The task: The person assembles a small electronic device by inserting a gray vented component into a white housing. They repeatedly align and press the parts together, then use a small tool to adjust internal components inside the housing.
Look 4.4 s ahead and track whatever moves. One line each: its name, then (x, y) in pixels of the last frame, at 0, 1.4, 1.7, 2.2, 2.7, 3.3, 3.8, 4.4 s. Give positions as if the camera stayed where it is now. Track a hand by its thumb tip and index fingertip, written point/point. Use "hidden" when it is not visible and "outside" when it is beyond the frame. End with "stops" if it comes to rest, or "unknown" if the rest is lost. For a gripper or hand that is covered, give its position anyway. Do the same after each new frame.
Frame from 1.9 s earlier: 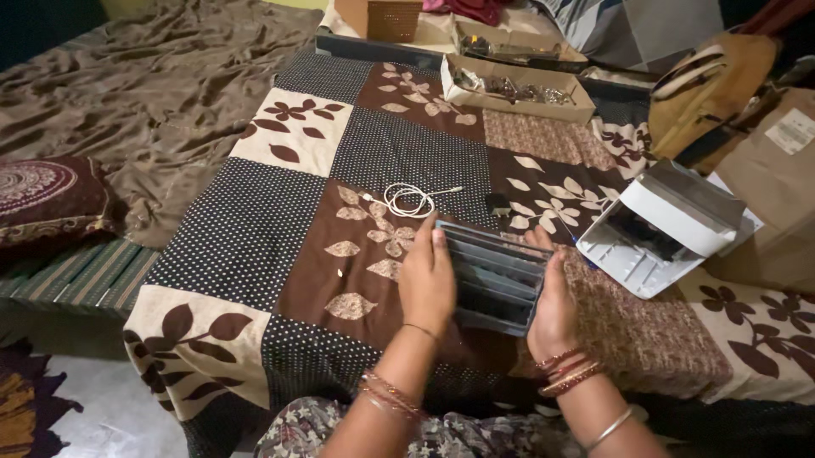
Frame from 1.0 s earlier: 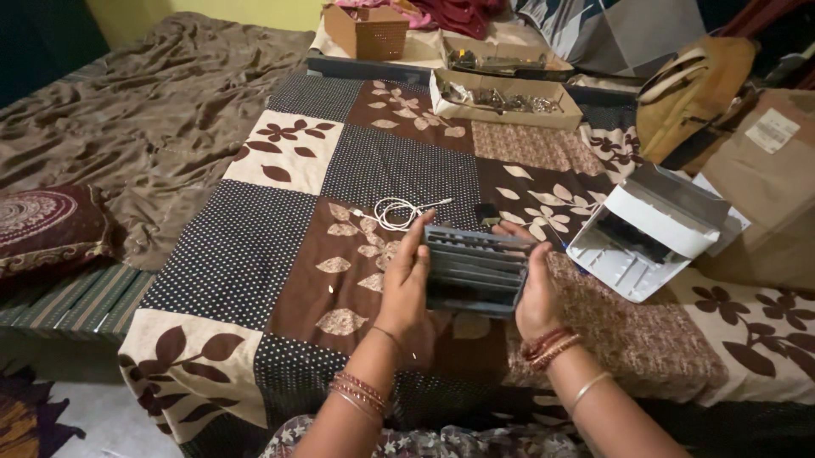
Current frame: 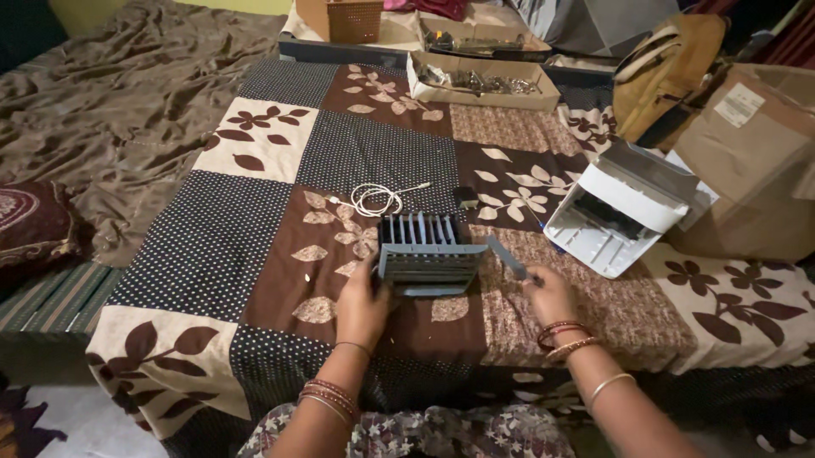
gray vented grille with filter block: (428, 256) (463, 248) (456, 239) (461, 238) (463, 242) (459, 242) (456, 241) (462, 243)
thin gray plastic louver slat: (507, 257) (462, 270) (455, 253) (456, 246) (465, 256) (469, 257) (471, 256) (466, 262)
left hand: (387, 282)/(374, 253) (419, 265)/(418, 243) (415, 250)/(406, 235) (415, 254)/(409, 236) (411, 266)/(411, 246) (411, 269)/(408, 245) (405, 269)/(405, 246) (414, 265)/(411, 242)
right hand: (521, 277)/(521, 267) (494, 265)/(491, 258) (498, 257)/(498, 253) (493, 255)/(486, 251) (489, 257)/(481, 248) (493, 258)/(483, 252) (493, 258)/(484, 252) (487, 261)/(479, 257)

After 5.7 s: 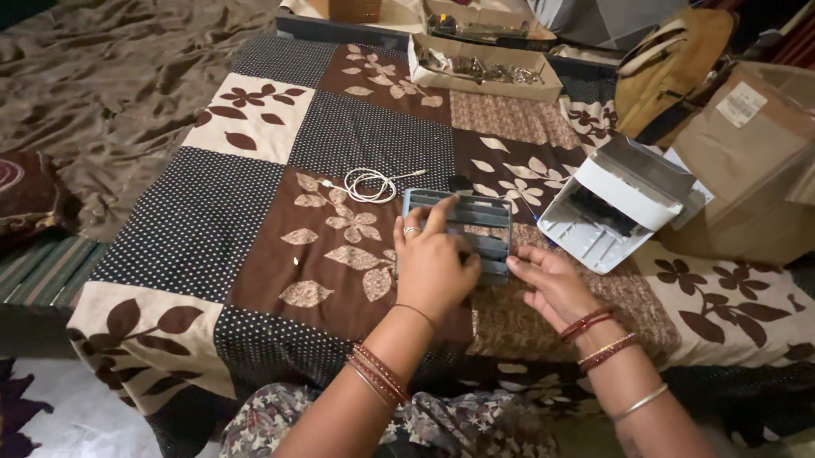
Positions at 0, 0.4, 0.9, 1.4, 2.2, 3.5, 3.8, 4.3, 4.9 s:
gray vented grille with filter block: (458, 234) (441, 230) (460, 221) (456, 219) (454, 217) (456, 218) (451, 220) (463, 260) (454, 272)
left hand: (473, 262)/(466, 258) (481, 267)/(475, 272) (481, 264)/(478, 256) (485, 258)/(481, 257) (487, 256)/(475, 245) (491, 255)/(480, 233) (490, 249)/(483, 250) (408, 234)/(427, 225) (412, 270)/(418, 255)
right hand: (515, 262)/(507, 257) (498, 268)/(488, 262) (507, 267)/(497, 250) (508, 257)/(491, 238) (505, 251)/(491, 228) (511, 247)/(496, 230) (501, 255)/(490, 229) (500, 264)/(495, 252) (498, 281)/(495, 263)

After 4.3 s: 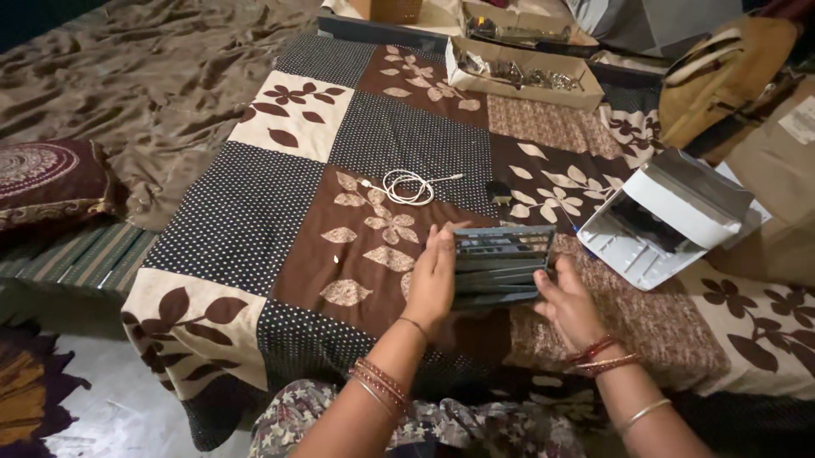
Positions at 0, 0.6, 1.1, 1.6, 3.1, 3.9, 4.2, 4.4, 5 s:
gray vented grille with filter block: (499, 266) (490, 277) (491, 259) (495, 261) (498, 271) (485, 259) (484, 256) (481, 254) (490, 255)
left hand: (447, 236)/(465, 228) (452, 273)/(457, 258) (440, 220)/(437, 212) (473, 256)/(478, 254) (482, 263)/(489, 251) (459, 252)/(480, 230) (459, 256)/(476, 245) (466, 246)/(474, 237) (478, 245)/(468, 245)
right hand: (538, 272)/(532, 259) (533, 289)/(530, 270) (546, 263)/(537, 269) (542, 259)/(536, 264) (542, 281)/(534, 283) (502, 255)/(501, 248) (496, 253)/(498, 250) (498, 255)/(495, 245) (516, 260)/(519, 254)

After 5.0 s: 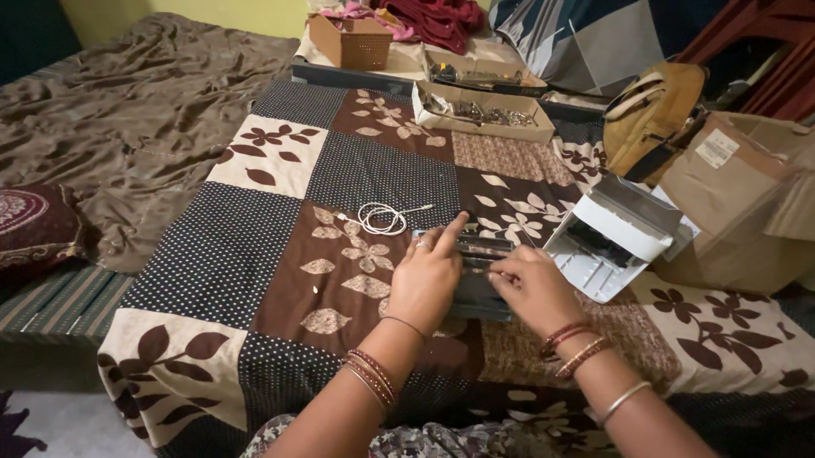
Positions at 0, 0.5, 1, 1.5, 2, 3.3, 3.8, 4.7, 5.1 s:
left hand: (458, 266)/(449, 267) (468, 267)/(467, 261) (465, 267)/(463, 262) (481, 282)/(479, 283) (491, 286)/(488, 283) (495, 280)/(488, 284) (455, 256)/(455, 237) (412, 259)/(416, 262) (403, 250)/(415, 241)
right hand: (492, 278)/(494, 274) (489, 272)/(491, 265) (506, 281)/(515, 259) (512, 286)/(520, 266) (514, 291)/(525, 273) (511, 294)/(522, 276) (510, 294)/(518, 276) (512, 277)/(514, 264) (504, 268)/(506, 255)

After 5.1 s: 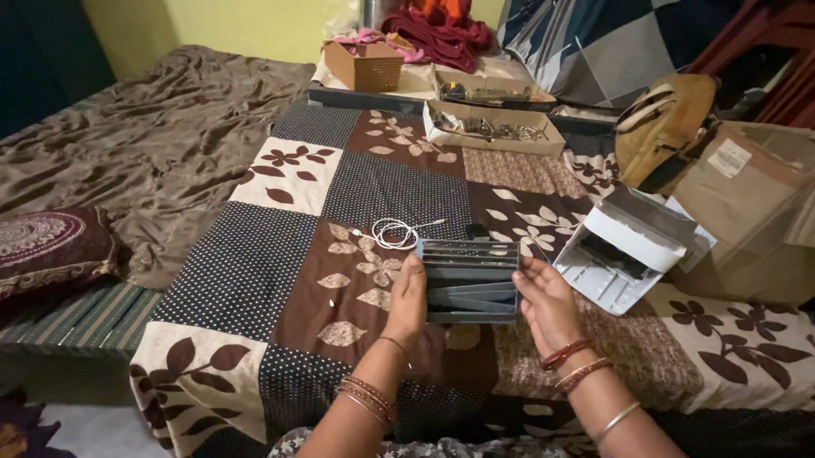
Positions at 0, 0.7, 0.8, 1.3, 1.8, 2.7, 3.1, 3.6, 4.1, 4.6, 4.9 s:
gray vented grille with filter block: (467, 281) (465, 281) (464, 277) (458, 289) (453, 294) (461, 269) (458, 260) (455, 281) (438, 288) (433, 275) (430, 274)
left hand: (413, 261)/(425, 252) (419, 298)/(413, 277) (413, 290)/(411, 271) (408, 296)/(407, 273) (407, 290)/(405, 274) (443, 302)/(402, 265) (437, 291)/(402, 263) (423, 310)/(405, 260) (461, 336)/(384, 291) (456, 316)/(398, 277) (451, 314)/(400, 277)
right hand: (514, 276)/(516, 263) (512, 273)/(517, 262) (515, 272)/(518, 261) (506, 291)/(509, 278) (500, 304)/(501, 291) (505, 266)/(501, 258) (503, 267)/(504, 252) (496, 303)/(499, 285) (513, 321)/(512, 301) (601, 301)/(664, 304) (618, 292)/(638, 294)

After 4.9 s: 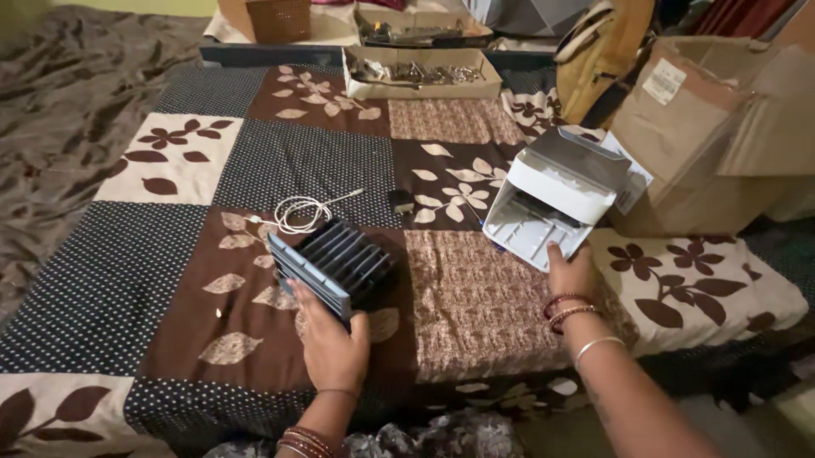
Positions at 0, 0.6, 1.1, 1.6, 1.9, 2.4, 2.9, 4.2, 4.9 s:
gray vented grille with filter block: (329, 267) (326, 272) (322, 274) (325, 275) (329, 272) (328, 258) (335, 249) (360, 262) (375, 268)
white device housing with gray top: (555, 198) (534, 214) (453, 237) (447, 235) (447, 236) (450, 236) (445, 233) (453, 231) (457, 230)
left hand: (359, 309)/(292, 278) (368, 306)/(283, 282) (364, 319)/(261, 279) (340, 330)/(250, 243) (351, 337)/(263, 245) (349, 315)/(262, 222) (322, 312)/(284, 209) (375, 325)/(299, 222) (384, 331)/(319, 224)
right hand: (551, 248)/(572, 247) (536, 273)/(550, 257) (434, 307)/(487, 277) (494, 230)/(539, 217) (493, 219)/(515, 200) (497, 224)/(518, 202) (497, 224)/(516, 201) (502, 220)/(524, 199) (503, 223)/(525, 200)

